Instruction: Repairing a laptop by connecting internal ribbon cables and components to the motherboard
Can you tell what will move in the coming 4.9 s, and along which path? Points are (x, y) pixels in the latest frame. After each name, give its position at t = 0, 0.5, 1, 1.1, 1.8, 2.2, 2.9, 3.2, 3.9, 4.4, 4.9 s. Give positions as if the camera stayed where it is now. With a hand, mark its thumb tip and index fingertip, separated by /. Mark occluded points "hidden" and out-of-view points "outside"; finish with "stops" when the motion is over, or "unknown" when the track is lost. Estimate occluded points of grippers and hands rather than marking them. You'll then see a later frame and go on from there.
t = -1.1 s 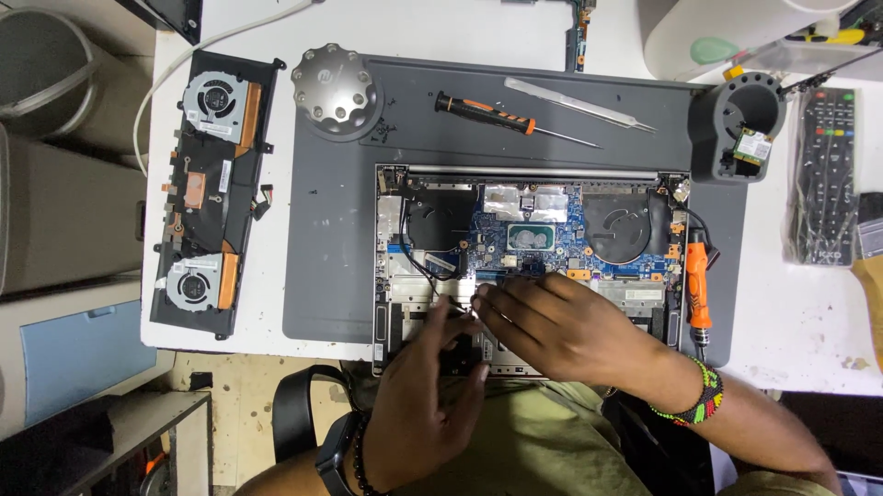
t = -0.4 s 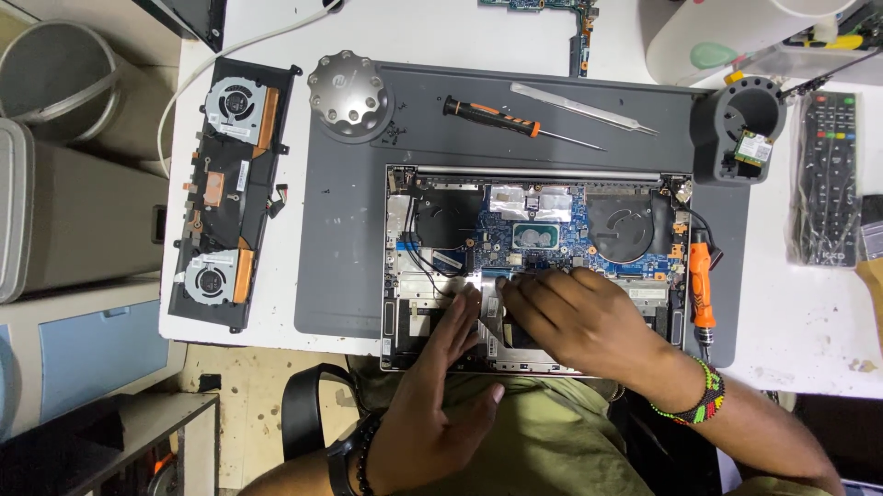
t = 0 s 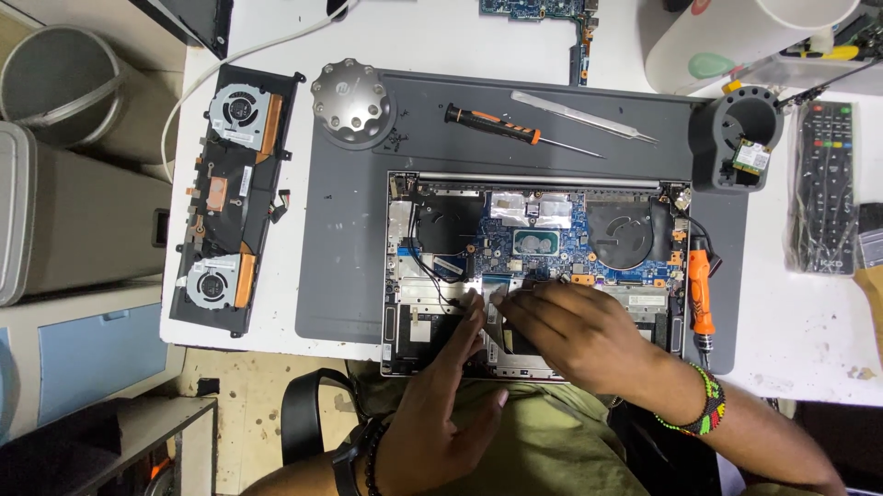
silver flat ribbon cable: (493, 318) (497, 303) (499, 297) (500, 297) (501, 309) (502, 309) stops
left hand: (501, 395)/(479, 312) (505, 390)/(502, 322) (486, 356)/(513, 320) (484, 354)/(512, 319) (486, 339)/(492, 319) (494, 344)/(503, 327) (489, 340)/(498, 329) (489, 340)/(496, 326) (490, 344)/(496, 331) (495, 352)/(503, 331) (508, 368)/(511, 338)
right hand: (530, 327)/(506, 307) (517, 335)/(508, 330) (516, 333)/(508, 327) (513, 335)/(508, 325) (507, 336)/(513, 318) (506, 333)/(511, 308) (521, 310)/(503, 296) (516, 305)/(498, 291) (525, 293)/(501, 278) (526, 295)/(504, 280) (523, 295)/(506, 283)

